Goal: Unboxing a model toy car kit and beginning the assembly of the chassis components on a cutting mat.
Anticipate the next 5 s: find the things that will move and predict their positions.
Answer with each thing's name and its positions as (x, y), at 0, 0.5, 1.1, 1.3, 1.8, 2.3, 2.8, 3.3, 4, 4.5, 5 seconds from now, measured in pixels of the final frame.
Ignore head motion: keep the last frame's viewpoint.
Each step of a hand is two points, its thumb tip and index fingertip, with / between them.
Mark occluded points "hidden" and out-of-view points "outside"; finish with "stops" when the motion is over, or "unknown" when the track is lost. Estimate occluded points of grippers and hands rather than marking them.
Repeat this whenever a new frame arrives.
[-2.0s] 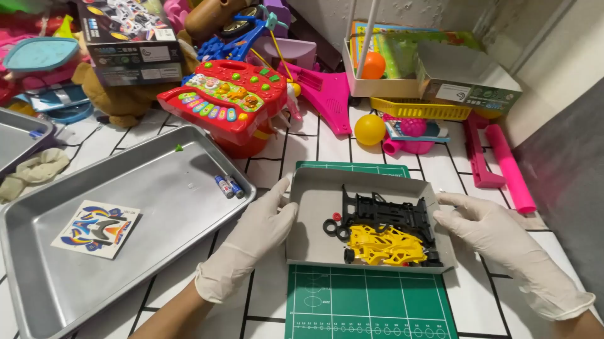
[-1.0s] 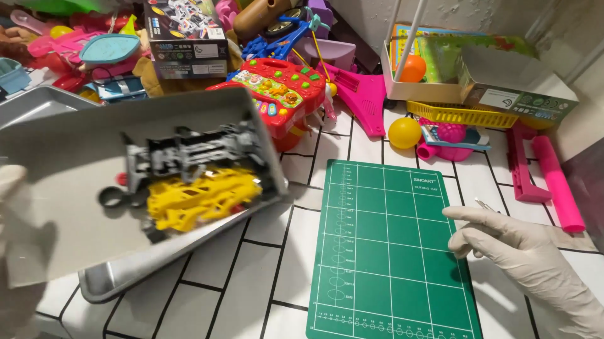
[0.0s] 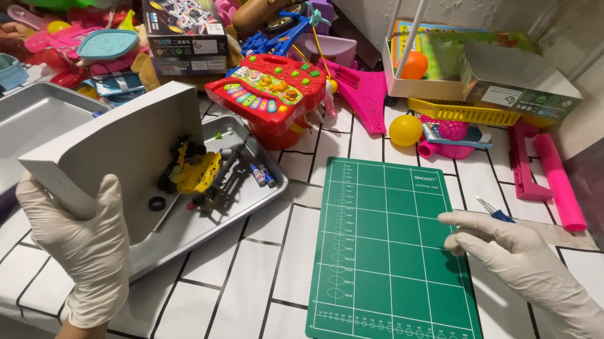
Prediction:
white cardboard box tray: (123, 165) (118, 140) (108, 138) (89, 136) (155, 136) (335, 184) (391, 223) (453, 158) (566, 68) (528, 67) (517, 68)
black toy car chassis: (219, 179) (237, 185) stops
yellow toy car body shell: (196, 173) (208, 174) stops
silver metal tray: (175, 205) (175, 205) (175, 205) (175, 205) (175, 205) (175, 205) (175, 205) (175, 205) (165, 205) (171, 210) (175, 219)
black rubber tire: (157, 203) (191, 205) stops
left hand: (106, 175)/(55, 165) (127, 175)/(53, 181) (92, 202)/(53, 229) (56, 202)/(54, 244) (48, 161)/(56, 152) (234, 158)/(237, 142) (296, 160)/(311, 147) (279, 184)/(277, 192) (270, 205)/(258, 200) (285, 207)/(273, 207) (297, 214)/(275, 220)
right hand: (462, 238)/(441, 219) (459, 239)/(440, 221) (456, 241)/(436, 222) (457, 240)/(438, 223) (459, 239)/(450, 195) (486, 245)/(485, 199) (491, 239)/(508, 216) (532, 248)/(581, 212) (593, 116)/outside (557, 94)/(570, 57) (540, 99)/(560, 56)

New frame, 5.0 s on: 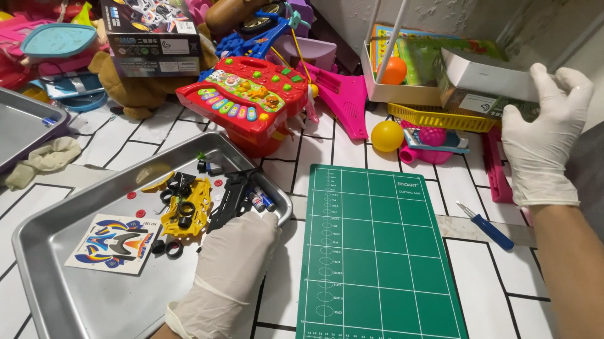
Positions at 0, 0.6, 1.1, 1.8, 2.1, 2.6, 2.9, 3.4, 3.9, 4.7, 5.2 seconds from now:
black toy car chassis: (232, 198) (232, 198) (232, 198) (246, 219) (238, 210) (248, 212) (398, 250) (400, 240) (389, 253) (382, 253) (379, 254)
silver metal tray: (146, 240) (148, 239) (156, 245) stops
left hand: (282, 226)/(259, 234) (265, 237)/(258, 244) (261, 244)/(260, 254) (248, 246)/(224, 192) (225, 237)/(224, 190) (207, 221)/(223, 184) (341, 260)/(351, 215) (368, 254)/(373, 221) (347, 260)/(362, 236) stops
right hand: (516, 107)/(535, 66) (511, 199)/(507, 180) (507, 208)/(495, 196) (455, 234)/(456, 216) (460, 233)/(455, 216) (461, 235)/(455, 217) (439, 249)/(432, 223) (401, 259)/(397, 239) (398, 258)/(395, 244) (395, 264)/(392, 249) (397, 266)/(391, 252)

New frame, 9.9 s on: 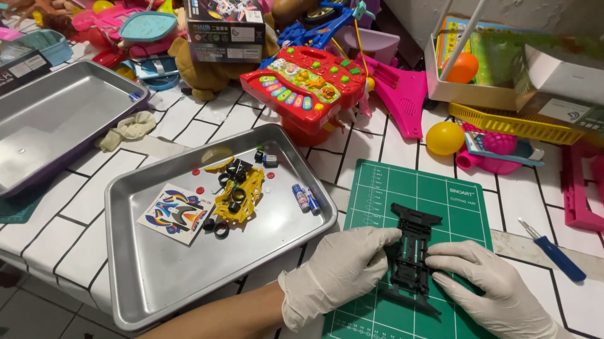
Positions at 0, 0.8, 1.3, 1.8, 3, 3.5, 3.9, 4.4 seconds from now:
yellow toy car body shell: (239, 195) (239, 195) (239, 195) (239, 195) (246, 175) (243, 188) (234, 164) (250, 182)
left hand: (379, 255)/(402, 234) (379, 252)/(400, 235) (355, 273)/(359, 279) (249, 152)/(258, 147) (240, 218)/(240, 149) (246, 208)/(244, 180) (226, 164)/(235, 159) (224, 185)/(252, 153)
right hand: (437, 277)/(427, 263) (437, 277)/(429, 262) (436, 277)/(431, 263) (438, 274)/(431, 255) (439, 279)/(431, 250) (439, 280)/(430, 252) stops

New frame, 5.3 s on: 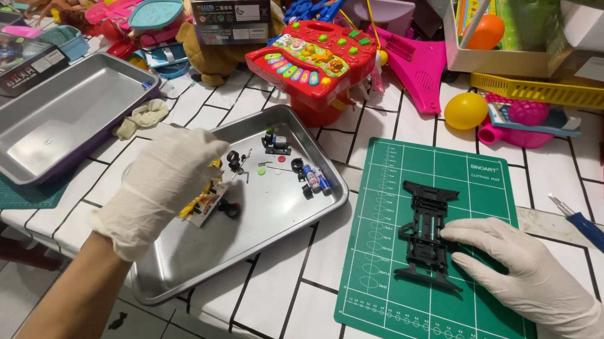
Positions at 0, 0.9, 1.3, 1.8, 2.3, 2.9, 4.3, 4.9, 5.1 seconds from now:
yellow toy car body shell: (202, 194) (202, 177) stops
left hand: (207, 156)/(212, 156) (289, 185)/(318, 177) (308, 191)/(313, 193) (267, 187)/(274, 191) (401, 261)/(409, 250) (430, 240)/(446, 211) (427, 243)/(448, 207) (424, 249)/(434, 196) (419, 294)/(425, 195)
right hand: (456, 261)/(444, 234) (458, 259)/(445, 234) (456, 260)/(445, 235) (456, 261)/(444, 235) (466, 252)/(459, 231) (441, 245)/(441, 224) (445, 247)/(449, 210) (444, 242)/(439, 208) (436, 246)/(429, 207)

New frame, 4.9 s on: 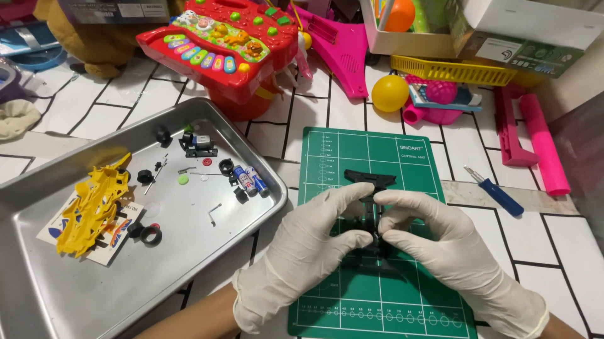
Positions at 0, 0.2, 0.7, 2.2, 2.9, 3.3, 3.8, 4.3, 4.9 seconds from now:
small thin metal piece: (376, 217) (373, 220) (366, 237) hidden hidden hidden hidden hidden hidden
left hand: (369, 247)/(372, 193) (370, 294)/(364, 190) (365, 292)/(360, 199) (361, 283)/(359, 191) (361, 286)/(358, 192) (360, 285)/(358, 189) (361, 284)/(358, 188) (360, 285)/(361, 196) (361, 286)/(360, 188)
right hand: (387, 236)/(378, 202) (380, 241)/(369, 202) (370, 241)/(372, 228) (371, 235)/(369, 222) (369, 233)/(356, 199) (366, 236)/(354, 198) (367, 238)/(353, 196) (368, 236)/(355, 195) (374, 234)/(359, 193)

